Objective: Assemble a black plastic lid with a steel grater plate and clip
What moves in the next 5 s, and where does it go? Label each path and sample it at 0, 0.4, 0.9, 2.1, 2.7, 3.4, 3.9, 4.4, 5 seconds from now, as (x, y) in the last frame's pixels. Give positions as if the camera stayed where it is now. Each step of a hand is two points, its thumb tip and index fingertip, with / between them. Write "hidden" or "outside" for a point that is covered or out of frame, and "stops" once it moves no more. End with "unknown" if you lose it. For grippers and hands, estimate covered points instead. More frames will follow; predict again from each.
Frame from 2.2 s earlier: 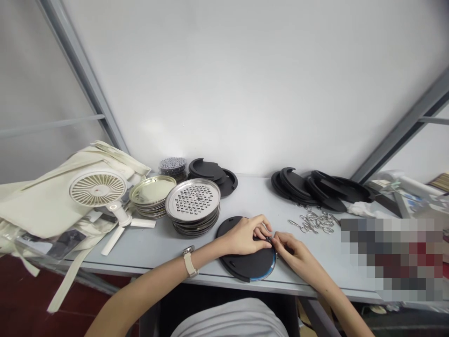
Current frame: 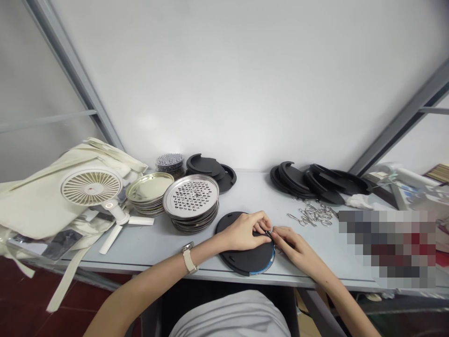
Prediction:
left hand: (271, 241)/(272, 230) (272, 243)/(272, 228) (272, 243)/(272, 228) (272, 245)/(272, 223) (272, 244)/(271, 218) (272, 245)/(271, 217) (273, 244)/(271, 221) stops
right hand: (270, 234)/(276, 249) (270, 235)/(279, 250) (272, 233)/(286, 247) (272, 235)/(282, 250) (271, 235)/(282, 251) (272, 235)/(285, 249) (270, 233)/(279, 247) (270, 233)/(281, 250) (271, 235)/(283, 249)

